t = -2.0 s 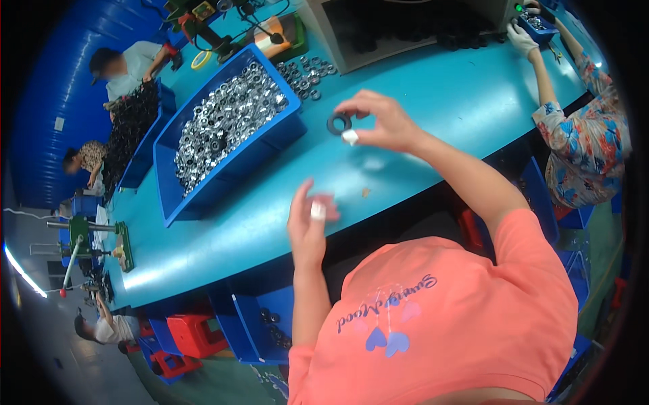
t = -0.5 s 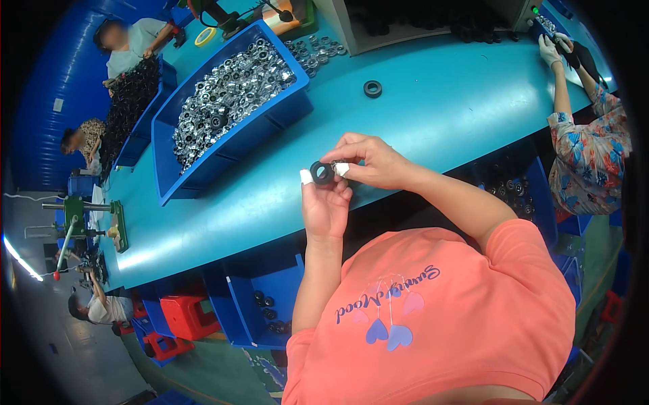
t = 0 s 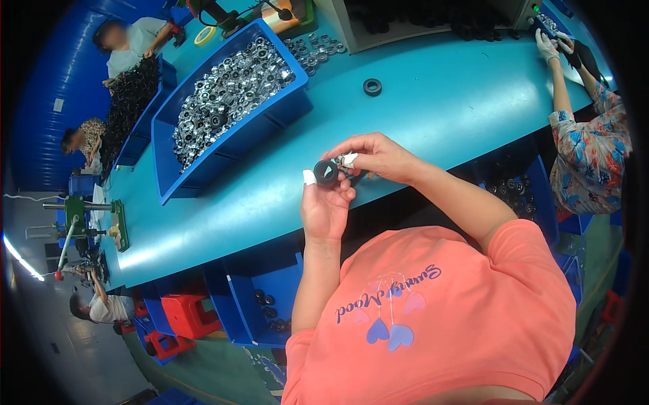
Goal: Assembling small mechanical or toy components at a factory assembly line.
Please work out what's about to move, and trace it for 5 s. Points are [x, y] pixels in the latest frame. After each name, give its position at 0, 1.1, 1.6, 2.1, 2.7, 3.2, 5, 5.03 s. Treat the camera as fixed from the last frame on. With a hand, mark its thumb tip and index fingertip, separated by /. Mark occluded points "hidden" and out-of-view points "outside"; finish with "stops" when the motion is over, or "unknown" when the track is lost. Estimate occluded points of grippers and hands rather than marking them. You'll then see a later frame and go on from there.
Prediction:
chrome wheel hub: [340, 162] [349, 156] [351, 153] [344, 169] [344, 174] [332, 175] hidden hidden
left hand: [303, 172]/[330, 157] [304, 172]/[330, 156] [303, 175]/[328, 156] [323, 172]/[335, 155] [331, 174]/[336, 156] [330, 174]/[330, 161] [280, 268]/[265, 253] [287, 253]/[273, 237]
right hand: [349, 166]/[329, 161] [353, 168]/[345, 152] [358, 162]/[348, 149] [355, 173]/[345, 165] [355, 179]/[345, 168] [349, 183]/[332, 164] [372, 102]/[365, 77] [369, 104]/[361, 79]

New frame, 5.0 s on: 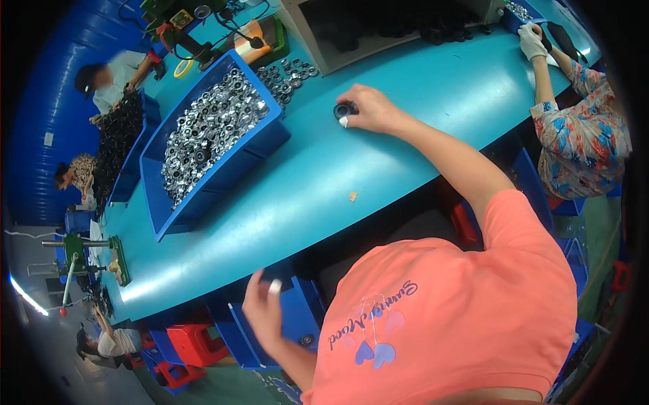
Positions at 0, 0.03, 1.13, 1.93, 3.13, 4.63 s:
black rubber tire ring: [344, 110] [338, 116] [303, 202] [298, 213] [311, 203] [315, 198]
left hand: [277, 295]/[261, 281] [282, 280]/[266, 266] [320, 201]/[302, 180] [276, 215]/[310, 199] [287, 203]/[318, 186] [310, 203]/[316, 197]
right hand: [346, 124]/[337, 99] [344, 127]/[333, 102] [326, 186]/[297, 162] [303, 112]/[299, 103] [344, 195]/[333, 179] [334, 207]/[327, 195]

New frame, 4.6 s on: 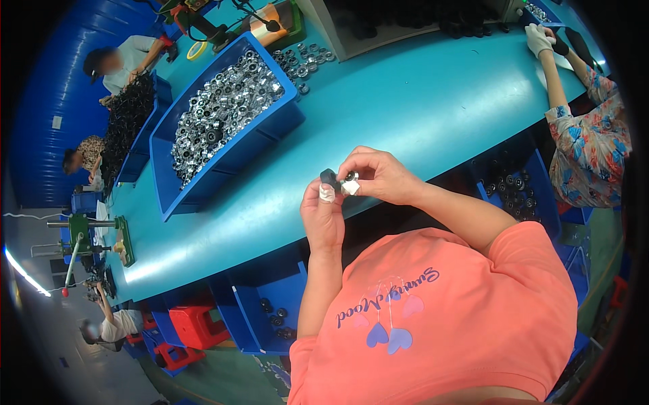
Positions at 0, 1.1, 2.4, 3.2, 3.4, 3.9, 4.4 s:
left hand: [323, 186]/[329, 181] [330, 189]/[324, 174] [353, 192]/[327, 178] [316, 192]/[324, 181] [311, 189]/[324, 181] [326, 189]/[331, 173] [336, 186]/[333, 172]

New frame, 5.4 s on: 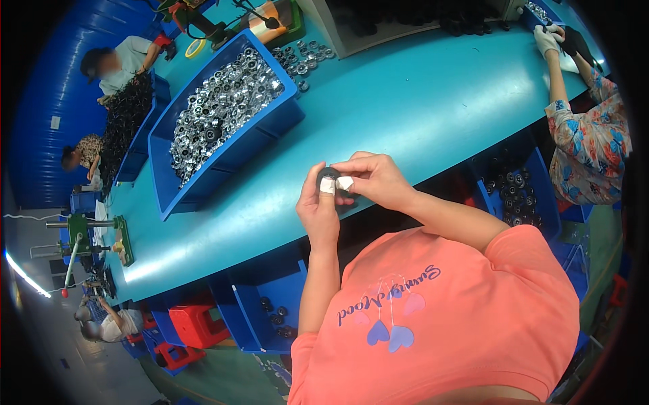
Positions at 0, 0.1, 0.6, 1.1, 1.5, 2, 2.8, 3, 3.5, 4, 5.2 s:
black rubber tire ring: [329, 178] [327, 180] [339, 175] [263, 266] hidden hidden hidden hidden hidden hidden hidden
chrome wheel hub: hidden hidden [341, 175] [263, 265] hidden hidden hidden hidden hidden hidden hidden
left hand: [327, 179]/[322, 163] [327, 180]/[321, 165] [348, 184]/[331, 160] [266, 275]/[254, 261] [273, 270]/[262, 261] [314, 202]/[314, 194] [314, 194]/[313, 189] [313, 194]/[312, 189] [313, 196]/[311, 193] [314, 198]/[313, 193] [355, 122]/[327, 100]
right hand: [345, 181]/[332, 168] [344, 183]/[331, 170] [345, 174]/[337, 168] [365, 80]/[362, 72] [352, 28]/[344, 15] outside [332, 8]/outside [331, 10]/[326, 1] [327, 13]/[322, 3] [318, 16]/[313, 7] [354, 120]/[337, 100]

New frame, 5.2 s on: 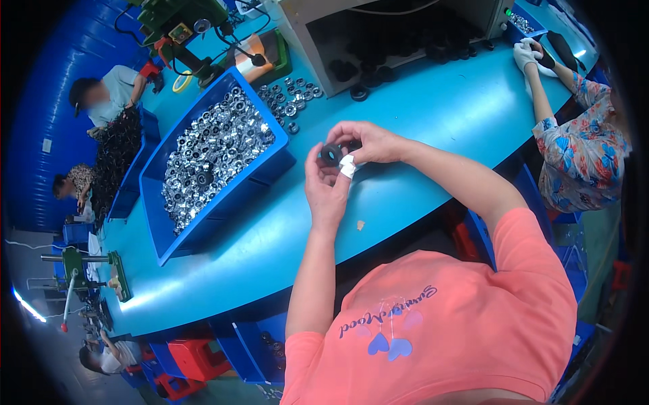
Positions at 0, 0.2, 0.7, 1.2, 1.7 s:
black rubber tire ring: [331, 155] [328, 158] [325, 159] [326, 161] [315, 164]
black rubber tire ring: [351, 146] [348, 149] [350, 143] [371, 112] [371, 112]
left hand: [348, 167]/[319, 145] [346, 165]/[319, 147] [337, 163]/[319, 151] [342, 165]/[321, 152] [299, 165]/[324, 158]
right hand: [347, 165]/[329, 144] [344, 170]/[325, 149] [344, 157]/[332, 146] [323, 115]/[312, 102] [324, 109]/[318, 102]

